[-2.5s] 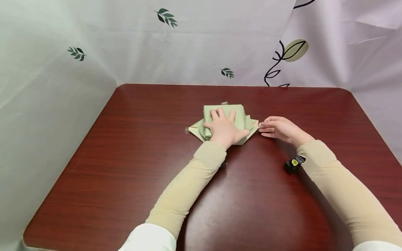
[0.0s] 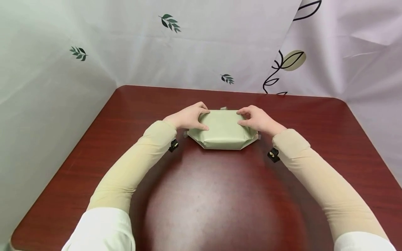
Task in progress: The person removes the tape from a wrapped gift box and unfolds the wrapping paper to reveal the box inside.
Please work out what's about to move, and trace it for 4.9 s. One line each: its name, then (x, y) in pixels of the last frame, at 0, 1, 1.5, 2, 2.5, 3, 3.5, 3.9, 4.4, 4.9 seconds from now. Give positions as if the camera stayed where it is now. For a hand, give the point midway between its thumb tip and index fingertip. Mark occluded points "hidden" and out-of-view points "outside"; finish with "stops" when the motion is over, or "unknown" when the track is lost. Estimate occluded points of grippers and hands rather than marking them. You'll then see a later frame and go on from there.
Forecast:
green and peach wrapping paper: (224, 130) (222, 131) (223, 131) (223, 131) (223, 132) (224, 137) (223, 143) (224, 145) (223, 153) (224, 155)
left hand: (207, 120) (207, 122) (214, 117) stops
right hand: (236, 118) (235, 123) (235, 123) (235, 124) (235, 127) (235, 139) (236, 156) (243, 170) (241, 190) (236, 204)

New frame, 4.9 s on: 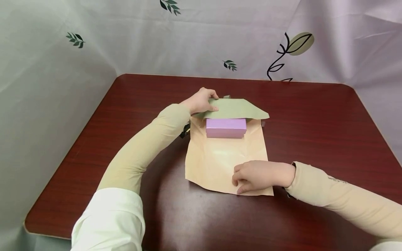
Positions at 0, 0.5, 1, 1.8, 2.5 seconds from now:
left hand: (216, 104) (216, 104) (216, 103) (209, 105) (197, 88)
right hand: (238, 193) (241, 132) (250, 117) (250, 107) (261, 83)

